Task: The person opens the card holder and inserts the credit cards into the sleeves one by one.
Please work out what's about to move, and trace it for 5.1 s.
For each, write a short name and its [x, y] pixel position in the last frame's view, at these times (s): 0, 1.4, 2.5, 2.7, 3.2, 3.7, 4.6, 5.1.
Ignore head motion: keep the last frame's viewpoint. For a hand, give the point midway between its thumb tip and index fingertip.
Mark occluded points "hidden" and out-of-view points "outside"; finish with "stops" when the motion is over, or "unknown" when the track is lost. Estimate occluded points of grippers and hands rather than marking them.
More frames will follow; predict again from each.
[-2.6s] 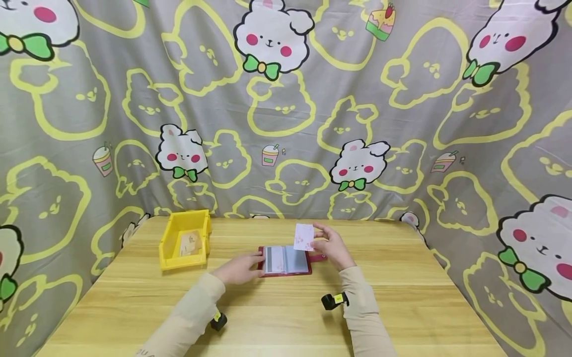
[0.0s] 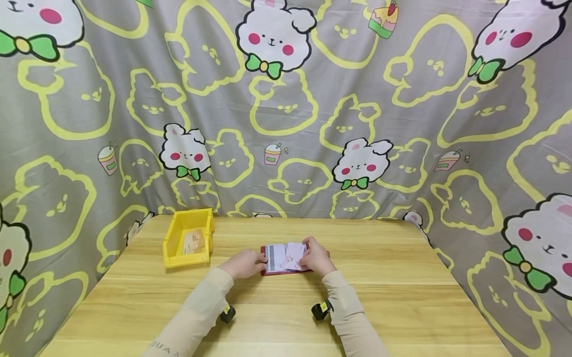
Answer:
pale pink card: [294, 256] [277, 258] stops
left hand: [267, 266] [266, 266] [253, 247] [238, 237] [207, 224] [196, 225] [187, 224] [187, 223]
right hand: [301, 256] [282, 261] [296, 250] [305, 250] [316, 271] [316, 274] unknown

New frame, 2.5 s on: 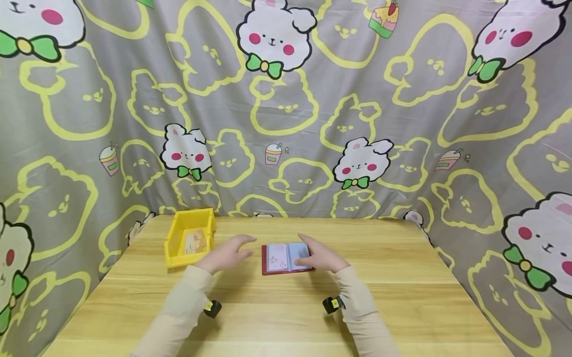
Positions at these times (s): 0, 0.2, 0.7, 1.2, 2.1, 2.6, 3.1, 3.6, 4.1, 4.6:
gold credit card: [195, 241] [195, 241] [195, 241] [195, 241] [200, 240] [200, 240] [200, 237] [199, 234] [193, 222] [206, 212]
left hand: [254, 246] [240, 237] [208, 224] [198, 224] [189, 224] [188, 223] [189, 224] [191, 223] [179, 211] [191, 203]
right hand: [297, 249] [306, 250] [317, 270] [317, 274] unknown

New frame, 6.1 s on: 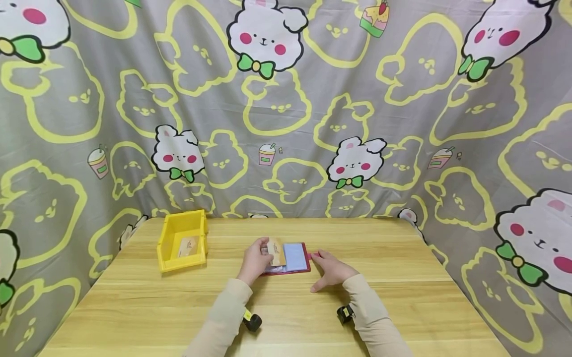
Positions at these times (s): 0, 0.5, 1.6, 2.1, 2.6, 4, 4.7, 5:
gold credit card: [276, 253] [278, 256] [281, 257] [284, 256] [287, 255] [292, 257] [296, 253] [297, 252]
left hand: [270, 249] [272, 253] [275, 253] [277, 249] [279, 250] [287, 254] [298, 264] [300, 259]

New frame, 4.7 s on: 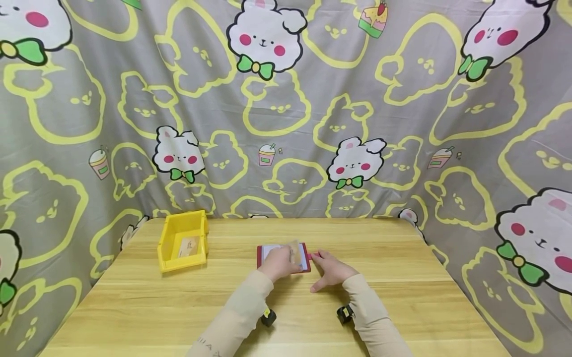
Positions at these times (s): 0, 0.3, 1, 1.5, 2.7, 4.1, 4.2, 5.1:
gold credit card: [296, 253] [297, 252] [274, 254] [272, 258] stops
gold credit card: [189, 246] [189, 246] [189, 246] [189, 246] [189, 246] [194, 243] [194, 242] [189, 229]
left hand: [298, 265] [300, 259] [272, 256] [255, 265] [185, 223] [181, 230] [183, 230] [178, 223]

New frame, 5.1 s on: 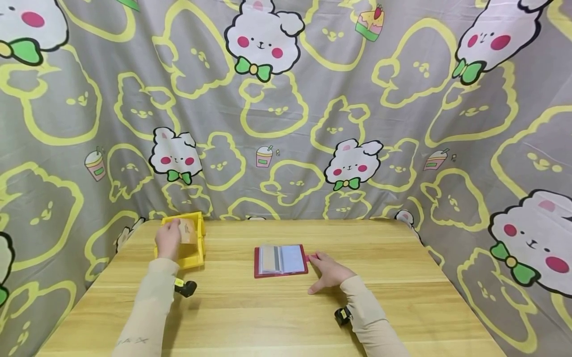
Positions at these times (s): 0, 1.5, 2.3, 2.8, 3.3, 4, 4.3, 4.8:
gold credit card: [186, 231] [249, 232] [272, 245] [277, 249] [283, 248] [295, 241] stops
left hand: [175, 224] [238, 222] [262, 234] [266, 239] [265, 241] [260, 254] [262, 259] [262, 261]

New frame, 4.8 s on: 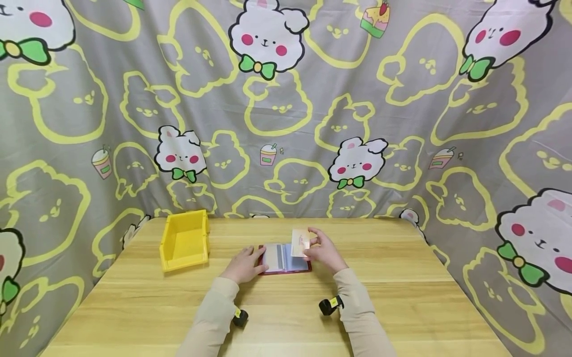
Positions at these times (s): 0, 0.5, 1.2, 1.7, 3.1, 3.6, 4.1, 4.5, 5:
gold credit card: [300, 243] [293, 254] [287, 257] [282, 257] [275, 257] stops
left hand: [266, 259] [265, 260] [267, 258] [265, 260] [265, 259] [264, 257] [260, 251] stops
right hand: [306, 242] [298, 252] [293, 255] [288, 256] [282, 254] [284, 253] [311, 243] [326, 247] [324, 260]

